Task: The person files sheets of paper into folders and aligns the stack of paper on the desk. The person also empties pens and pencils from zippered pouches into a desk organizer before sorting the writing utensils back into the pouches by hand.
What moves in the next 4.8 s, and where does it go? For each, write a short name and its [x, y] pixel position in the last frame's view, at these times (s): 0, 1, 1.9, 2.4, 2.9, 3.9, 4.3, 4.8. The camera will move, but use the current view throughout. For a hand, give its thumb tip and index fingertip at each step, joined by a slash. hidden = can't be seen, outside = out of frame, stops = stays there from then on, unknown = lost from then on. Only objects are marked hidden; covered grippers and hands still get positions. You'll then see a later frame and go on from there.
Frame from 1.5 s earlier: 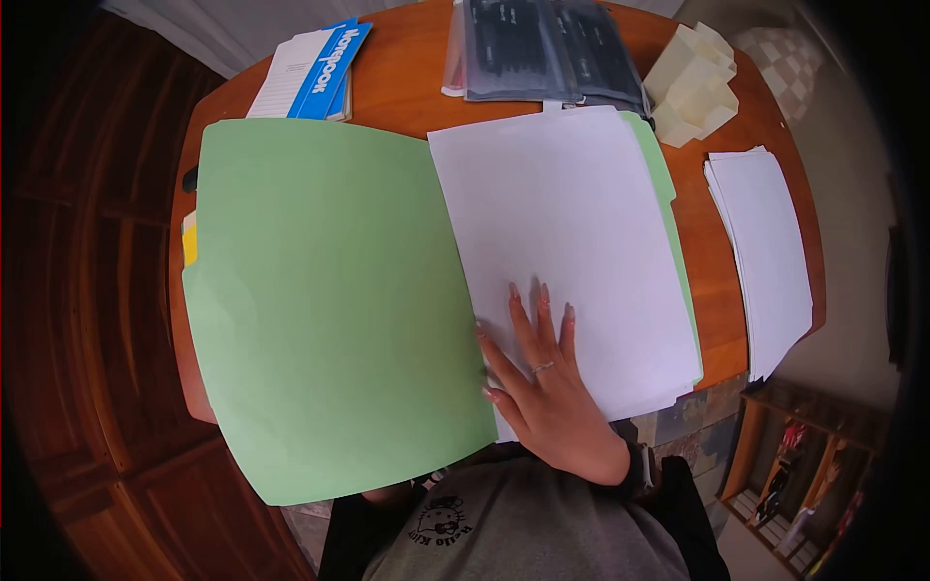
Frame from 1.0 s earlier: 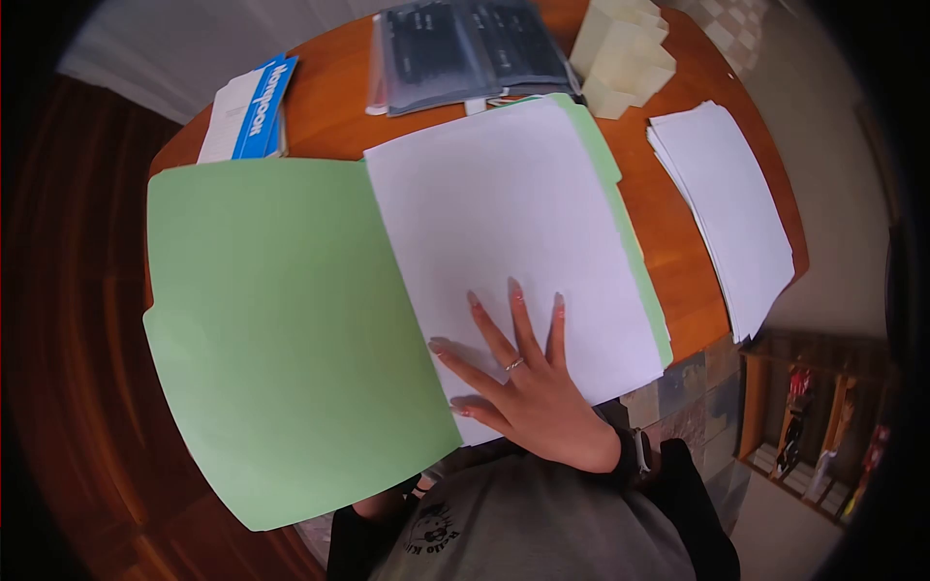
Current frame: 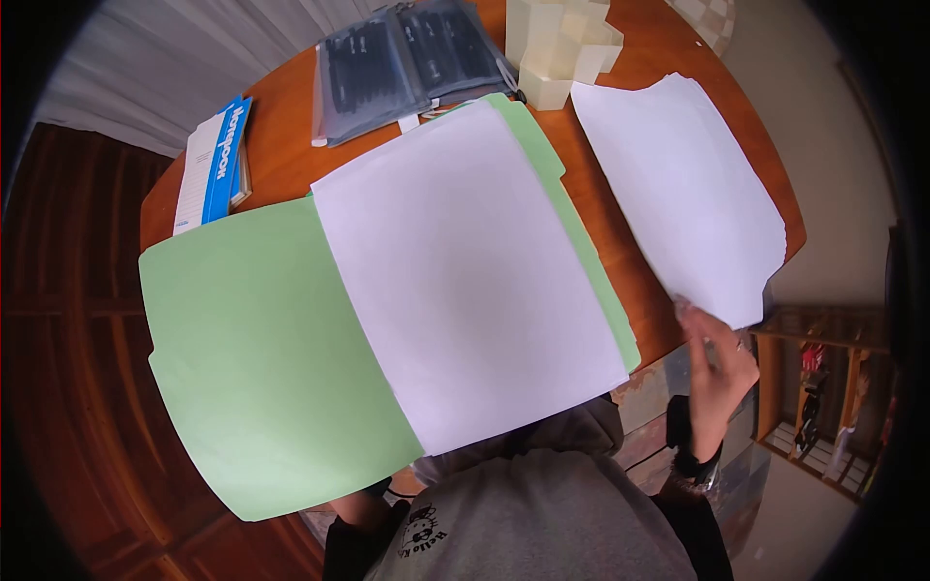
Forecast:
green file folder: [341, 322] [336, 336] [337, 335] [478, 272] [328, 271] stops
yellow file folder: [148, 337] [148, 337] [148, 337] [148, 337] [205, 385] [462, 324] [484, 307] [451, 307]
white paper sheet: [686, 203] [418, 290] [466, 280] hidden hidden hidden hidden hidden
stack of white paper: [677, 209] [677, 209] [687, 234] [710, 195] [707, 201] [710, 219] stops
left hand: [314, 451]/[320, 432] [281, 434]/[270, 406] [398, 345]/[360, 281] [490, 354]/[454, 284] [297, 410]/[233, 407] [481, 427]/[431, 339] [471, 411]/[397, 332] [448, 413]/[377, 337]
right hand: [691, 324]/[691, 302] [449, 457]/[418, 439] [616, 406]/[600, 340] [752, 319]/[731, 264] [715, 282]/[704, 244] [606, 315]/[613, 278] [611, 339]/[642, 293] [578, 343]/[622, 286]

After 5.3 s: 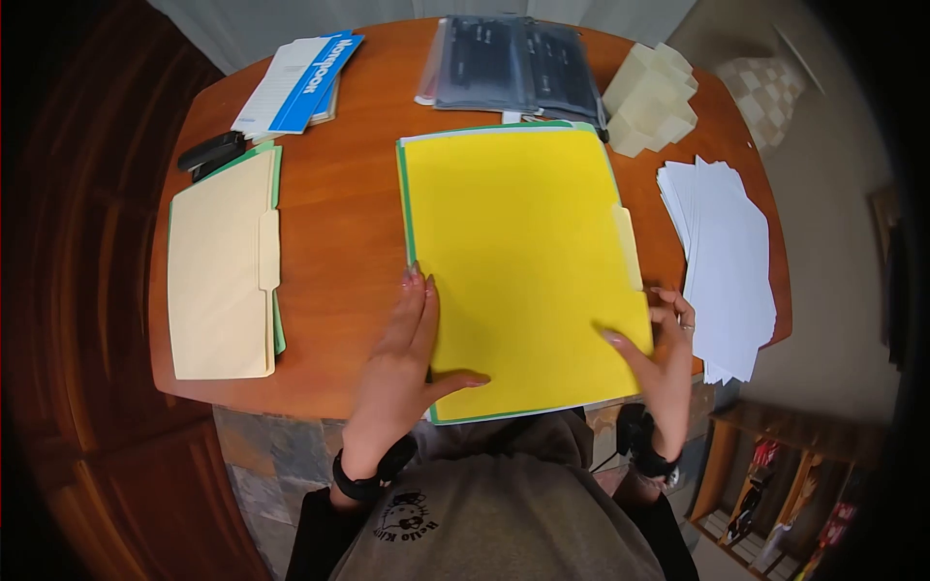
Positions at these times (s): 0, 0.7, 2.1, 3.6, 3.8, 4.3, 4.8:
yellow file folder: [523, 269] [414, 279] [426, 285] [373, 289] [371, 287] [397, 296] [406, 288]
white paper sheet: hidden [733, 265] [668, 197] [501, 275] [501, 275] hidden hidden
white paper sheet: hidden hidden hidden [735, 256] [733, 254] [515, 255] [514, 266]
left hand: [478, 375]/[430, 286] [366, 374]/[337, 335] [322, 471]/[316, 449] [288, 422]/[305, 401] [288, 430]/[304, 408] [279, 476]/[288, 451] [281, 477]/[289, 451]
right hand: [613, 346]/[637, 314] [449, 423]/[445, 332] [633, 335]/[633, 301] [692, 308]/[725, 288] [713, 325]/[721, 307] [518, 381]/[462, 342] [447, 437]/[422, 369]

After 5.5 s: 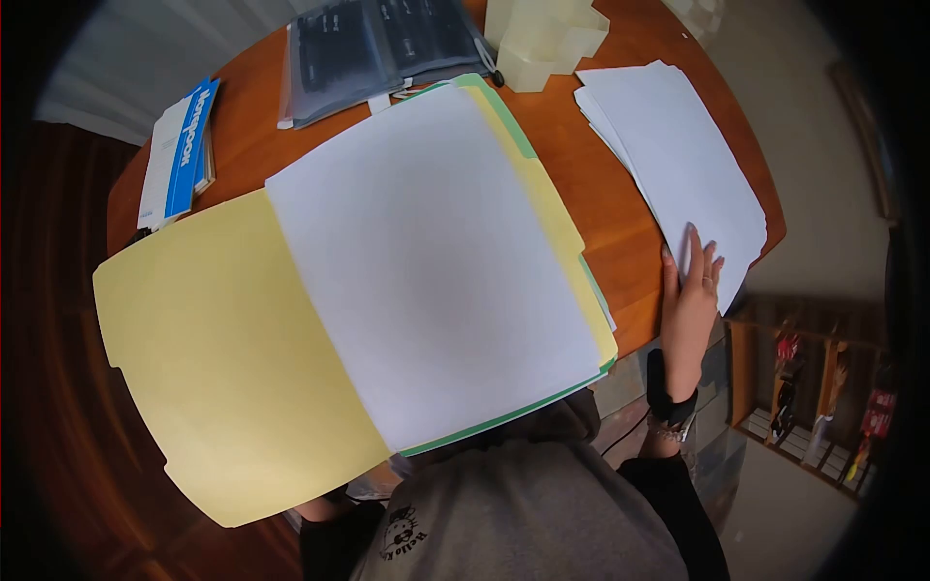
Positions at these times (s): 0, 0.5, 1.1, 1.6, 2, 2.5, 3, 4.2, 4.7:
yellow file folder: [302, 322] [312, 325] [335, 320] [320, 319] [301, 323] [302, 325] [318, 320] [437, 253] [423, 269]
manila file folder: [136, 421] [136, 421] [136, 421] [136, 421] [136, 421] [136, 421] [136, 421] [136, 421] [159, 401]
white paper sheet: [680, 171] [672, 179] [434, 263] [430, 269] [430, 269] [430, 269] hidden hidden hidden
white paper sheet: hidden hidden [658, 181] [658, 181] [671, 168] [626, 161] [380, 281] hidden hidden
left hand: [295, 464]/[303, 432] [301, 477]/[304, 443] [294, 489]/[291, 452] [301, 472]/[299, 430] [328, 439]/[330, 388] [350, 427]/[349, 369] [327, 431]/[316, 368] [408, 392]/[350, 318] [255, 422]/[202, 410]
right hand: [668, 260]/[694, 229] [658, 299]/[655, 273] [424, 429]/[383, 407] [522, 371]/[518, 312] [632, 267]/[675, 209] [660, 305]/[642, 261] [452, 417]/[397, 402] [596, 327]/[574, 261] [654, 266]/[646, 215]

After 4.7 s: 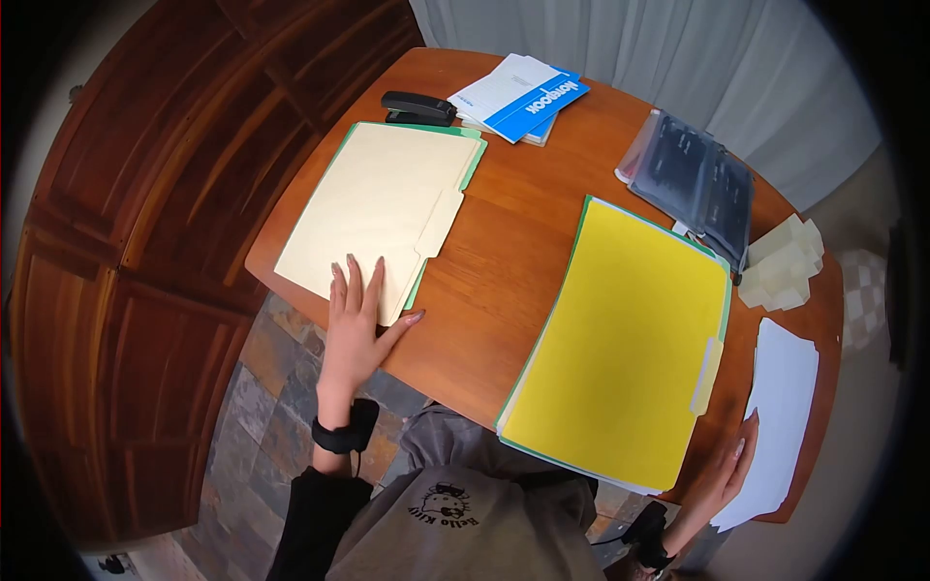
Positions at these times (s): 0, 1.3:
manila file folder: [378, 215] [666, 373]
left hand: [413, 314]/[383, 260] [588, 409]/[614, 340]
right hand: [740, 449]/[754, 421] [688, 435]/[714, 418]

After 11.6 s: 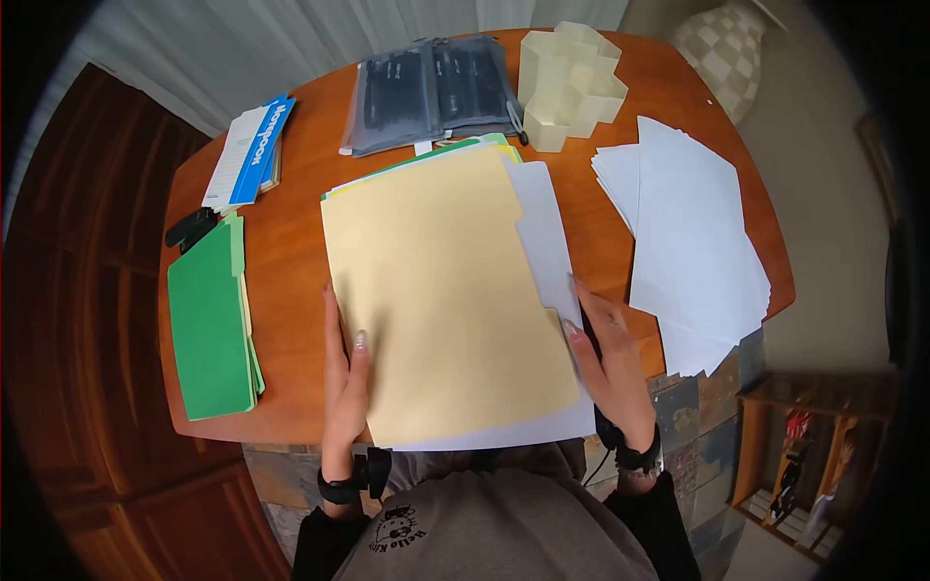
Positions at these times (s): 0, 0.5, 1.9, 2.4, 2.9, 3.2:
manila file folder: [443, 298] [451, 290] [459, 276] [442, 283] stops
green file folder: [209, 322] [209, 322] [209, 322] [209, 322] [213, 330] [225, 340]
right hand: [581, 331]/[583, 282] [554, 309]/[561, 241] [565, 304]/[573, 246] [581, 329]/[580, 280] [603, 326]/[608, 282] [606, 330]/[607, 287]

